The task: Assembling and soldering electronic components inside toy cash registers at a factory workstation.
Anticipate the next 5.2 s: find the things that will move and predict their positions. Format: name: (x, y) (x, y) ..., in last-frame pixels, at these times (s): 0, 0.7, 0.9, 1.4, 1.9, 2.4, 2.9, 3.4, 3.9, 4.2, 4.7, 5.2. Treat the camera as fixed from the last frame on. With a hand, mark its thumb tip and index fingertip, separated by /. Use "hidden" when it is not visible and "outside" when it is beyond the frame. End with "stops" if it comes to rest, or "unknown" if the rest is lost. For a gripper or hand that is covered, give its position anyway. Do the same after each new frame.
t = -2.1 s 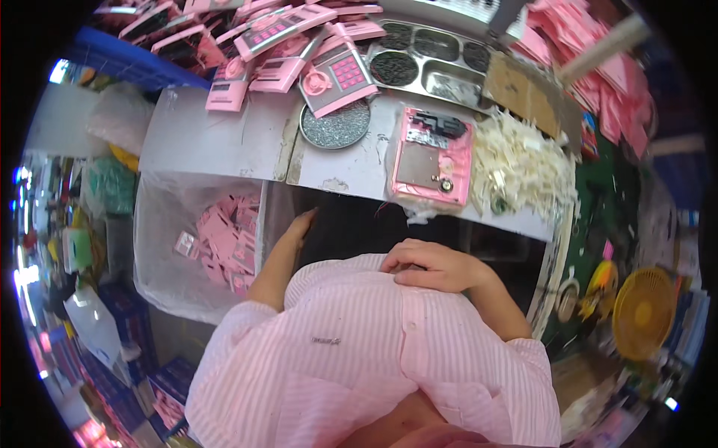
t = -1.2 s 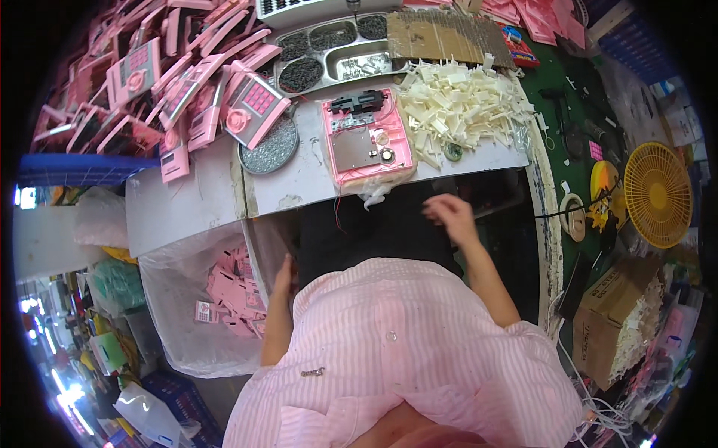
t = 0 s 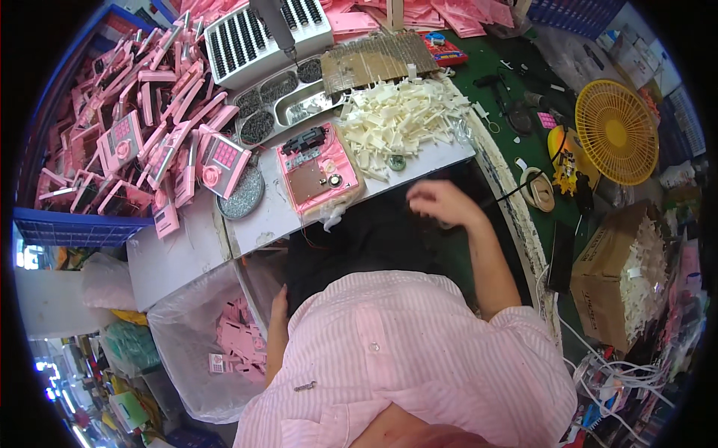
cardboard sheet with small metal springs: (377, 60) (377, 60) (377, 60) (377, 49) (374, 53) (373, 53) (362, 58) stops
small silver motor: hidden hidden hidden hidden hidden (406, 83) (322, 113) (323, 111) (414, 137) (412, 125) (419, 140) (430, 142)
left hand: (285, 284)/(291, 288) (267, 286)/(270, 286) (255, 171)/(262, 169) (328, 78)/(332, 80) (332, 72)/(335, 72) (334, 75)/(327, 84) (315, 115)/(316, 113) (316, 126)/(316, 118) (387, 149)/(388, 141) (377, 132)/(376, 124) (314, 178)/(313, 174) (340, 172)/(333, 171)
right hand: (413, 205)/(411, 201) (438, 93)/(446, 90) (455, 60)/(460, 68) (449, 26)/(439, 33) (409, 74)/(417, 68) (411, 93)/(411, 82) (334, 123)/(329, 109) (328, 114)/(324, 107) (416, 146)/(414, 132) (413, 134)/(413, 117) (420, 151)/(419, 133) (430, 155)/(428, 137)

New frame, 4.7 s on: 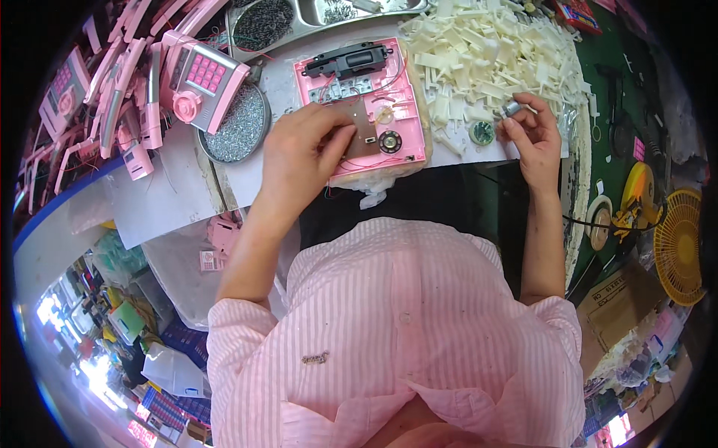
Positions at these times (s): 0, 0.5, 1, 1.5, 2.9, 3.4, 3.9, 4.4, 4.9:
small silver motor: (512, 109) (523, 117) (540, 129) (522, 123) (522, 123) (522, 123) (522, 123) (522, 123) (527, 128)
white plastic latch piece: hidden hidden hidden (525, 67) (477, 106) (424, 111) (393, 112) stops
left hand: (348, 128)/(347, 122) (388, 120)/(377, 116) (383, 127)/(382, 121) (346, 67)/(345, 56) (385, 120)/(367, 115) (373, 140)/(371, 132) (376, 142)/(364, 116) (383, 153)/(387, 117) (392, 139)/(403, 117)
right hand: (507, 122)/(512, 95) (515, 131)/(521, 106) (525, 126)/(530, 99) (519, 75)/(517, 52) (486, 118)/(472, 96) (443, 116)/(438, 99) (414, 120)/(405, 101) (433, 131)/(424, 110) (513, 130)/(530, 122)

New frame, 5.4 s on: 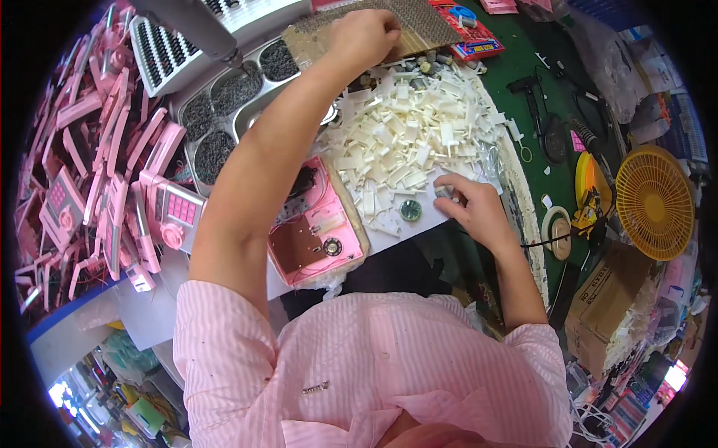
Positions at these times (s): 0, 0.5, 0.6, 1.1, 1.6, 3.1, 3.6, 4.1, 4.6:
small silver motor: (444, 192) (452, 192) (440, 193) (415, 203) (363, 235) (338, 271) (363, 214) (321, 195) (326, 192)
left hand: (394, 34)/(390, 30) (424, 27)/(416, 26) (421, 23)/(413, 22) (325, 239)/(327, 228) (343, 263)/(342, 250) (331, 274)/(319, 267) (323, 200)/(318, 193) (285, 214)/(280, 209) (288, 212)/(283, 208)
right hand: (442, 204)/(443, 178) (452, 207)/(450, 182) (441, 208)/(437, 184) (422, 213)/(412, 192) (371, 246)/(361, 214) (341, 283)/(336, 262) (369, 222)/(365, 202) (331, 204)/(328, 188) (331, 199)/(335, 185)

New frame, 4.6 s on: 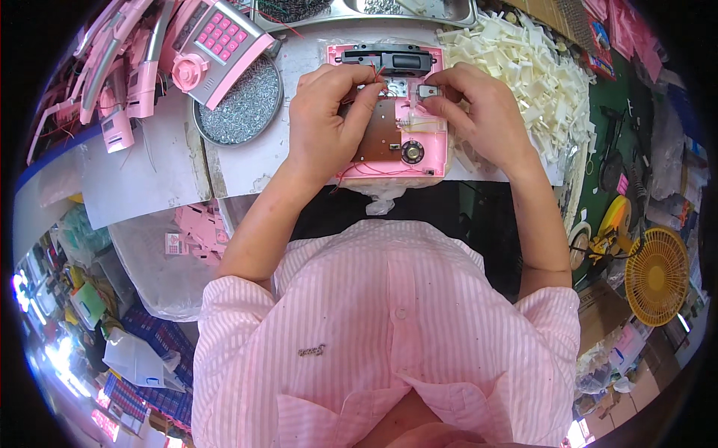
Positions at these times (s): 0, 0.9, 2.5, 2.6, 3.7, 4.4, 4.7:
left hand: (376, 90)/(372, 82) (352, 98)/(340, 59) (386, 99)/(390, 97) (382, 96)/(386, 93) (419, 102)/(419, 89) stops
right hand: (430, 101)/(435, 89) (412, 103)/(417, 92) (551, 189)/(561, 179) (575, 201)/(584, 191) (497, 165)/(510, 148) (486, 163)/(499, 147) (496, 166)/(509, 150)

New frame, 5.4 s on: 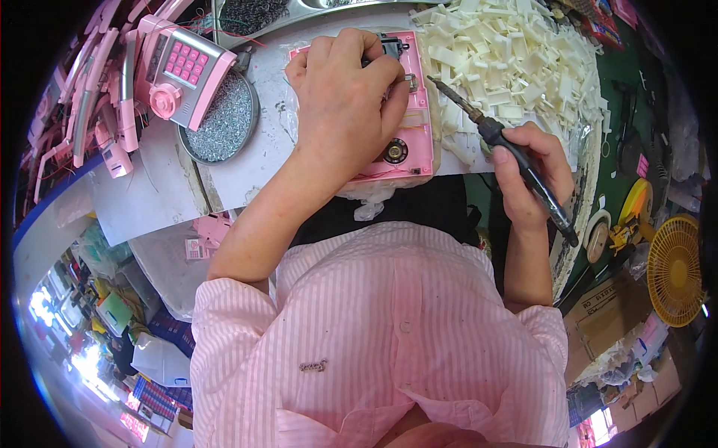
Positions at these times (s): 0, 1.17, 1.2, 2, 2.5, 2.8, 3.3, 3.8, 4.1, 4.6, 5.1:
black soldering iron: (507, 153) (482, 152) (483, 152) (518, 154) (463, 65) (419, 57) (418, 78) (416, 86) (491, 94) (469, 124) (467, 119)
left hand: (399, 89)/(395, 82) (399, 86)/(397, 77) (399, 86)/(396, 77) (338, 103)/(323, 78) (368, 80)/(366, 73) (365, 85)/(365, 80) (355, 77)/(364, 79) (364, 82)/(368, 86) (361, 81)/(354, 74) (355, 79)/(349, 77) (355, 78)/(345, 75)
right hand: (493, 151)/(507, 131) (465, 147)/(480, 134) (465, 148)/(480, 134) (502, 150)/(520, 137) (434, 78)/(446, 35) (384, 70)/(379, 24) (380, 80)/(384, 37) (384, 91)/(389, 50) (469, 95)/(485, 64) (447, 126)/(458, 100) (443, 125)/(452, 101)

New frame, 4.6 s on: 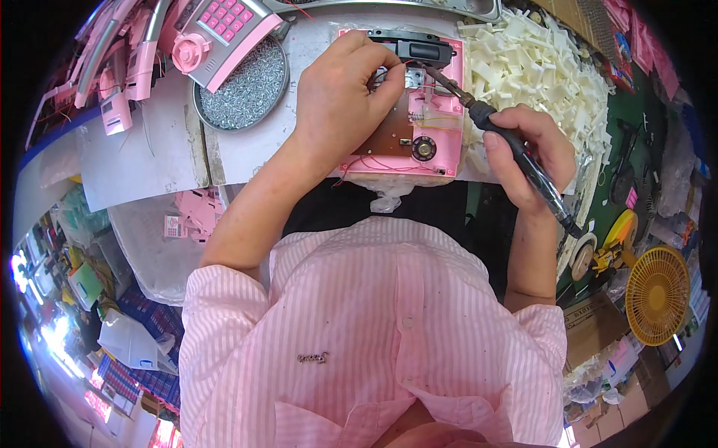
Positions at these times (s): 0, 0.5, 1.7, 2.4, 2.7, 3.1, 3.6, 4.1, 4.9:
black soldering iron: (504, 137) (503, 132) (501, 123) (540, 154) (563, 168) (537, 150) (510, 125) (505, 119) (536, 143)
left hand: (399, 72)/(393, 68) (399, 71)/(390, 67) (402, 72)/(391, 69) (402, 69)/(390, 66) (381, 86)/(379, 69) (397, 72)/(388, 63) stops
right hand: (484, 135)/(498, 113) (479, 133)/(493, 113) (480, 119)/(487, 100) (530, 152)/(539, 137) (558, 166)/(571, 152) (525, 146)/(538, 130) (489, 120)/(495, 100) (483, 114)/(488, 95) (522, 138)/(532, 122)

